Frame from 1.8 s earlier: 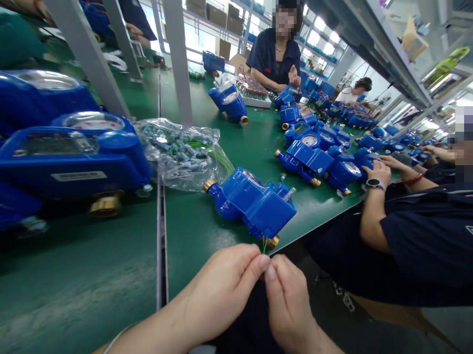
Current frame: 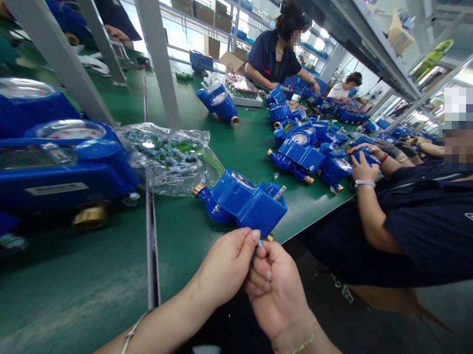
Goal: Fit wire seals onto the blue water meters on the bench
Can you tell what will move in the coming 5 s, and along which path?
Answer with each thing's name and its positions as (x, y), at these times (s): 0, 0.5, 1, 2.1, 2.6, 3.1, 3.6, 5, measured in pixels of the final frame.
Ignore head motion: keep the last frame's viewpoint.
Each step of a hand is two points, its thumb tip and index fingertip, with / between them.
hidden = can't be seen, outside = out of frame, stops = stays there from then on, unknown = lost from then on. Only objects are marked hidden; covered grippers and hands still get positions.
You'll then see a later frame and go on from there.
blue water meter with brass fittings: (243, 202) (243, 202) (241, 206) (242, 201) (242, 203) (224, 208) (222, 205) (234, 204)
light blue seal with green wire: (260, 244) (253, 243) (253, 243) (255, 239) (251, 239) hidden hidden hidden
light blue seal with green wire: (276, 176) (276, 176) (276, 176) (276, 176) (276, 176) (276, 176) hidden (277, 302)
left hand: (260, 233)/(255, 255) (246, 227)/(246, 252) (244, 236)/(239, 258) (260, 226)/(258, 248) (240, 235)/(228, 212) (193, 215)/(186, 195) (213, 220)/(190, 194) (194, 280)/(197, 249)
right hand: (262, 243)/(262, 256) (300, 217)/(288, 215) (293, 203)/(284, 193) (261, 248)/(253, 258) (289, 201)/(274, 191) (231, 254)/(234, 228) (265, 183)/(258, 181) (283, 285)/(278, 276)

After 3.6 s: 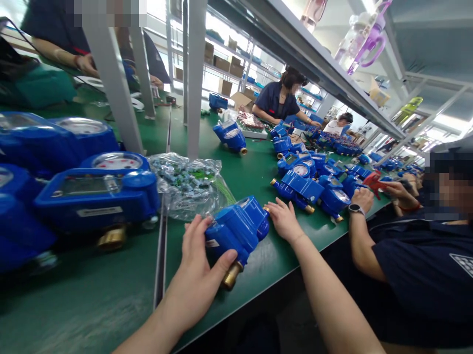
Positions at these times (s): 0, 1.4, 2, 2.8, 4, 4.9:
blue water meter with brass fittings: (236, 231) (247, 229) stops
light blue seal with green wire: hidden (284, 348) (262, 305) (229, 244) hidden hidden
left hand: (229, 245)/(209, 219) (215, 303)/(222, 271) (240, 323)/(242, 339) (223, 296)/(236, 302) (224, 292)/(236, 282) (225, 286)/(237, 264)
right hand: (272, 211)/(266, 208) (291, 322)/(285, 312) (264, 335)/(261, 317) (247, 253)/(247, 251) (228, 262)/(225, 254) (233, 270)/(225, 265)

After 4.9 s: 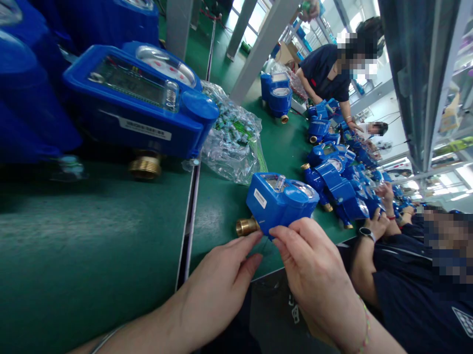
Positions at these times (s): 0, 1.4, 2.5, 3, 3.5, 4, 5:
light blue seal with green wire: hidden (311, 286) (297, 289) (290, 293) (289, 294) (280, 290) (272, 279)
left hand: (262, 256)/(272, 237) (289, 297)/(291, 303) (283, 288)/(275, 304) (284, 288)/(276, 251) (291, 295)/(292, 295) (285, 290)/(287, 297) (277, 277)/(276, 290)
right hand: (281, 246)/(269, 237) (315, 301)/(315, 279) (292, 313)/(308, 283) (282, 318)/(307, 284) (277, 315)/(319, 294) (278, 307)/(281, 287) (270, 296)/(266, 283)

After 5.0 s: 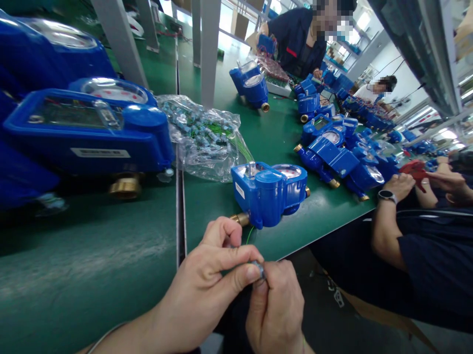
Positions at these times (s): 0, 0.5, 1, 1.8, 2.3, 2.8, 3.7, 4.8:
light blue seal with green wire: (258, 269) (257, 266) (257, 259) (249, 270) (253, 277) (254, 258) (254, 255) (249, 238)
left hand: (258, 267)/(262, 279) (257, 262)/(260, 274) (258, 263)/(267, 255) (241, 242)/(222, 272) (254, 267)/(239, 294) (257, 258)/(240, 286) (259, 239)/(245, 267) (257, 229)/(253, 243)
right hand: (258, 286)/(254, 274) (257, 282)/(250, 271) (262, 267)/(251, 268) (263, 283)/(252, 278) (259, 287)/(251, 283) (255, 277)/(247, 290) (253, 266)/(251, 255) (255, 240)/(247, 248)

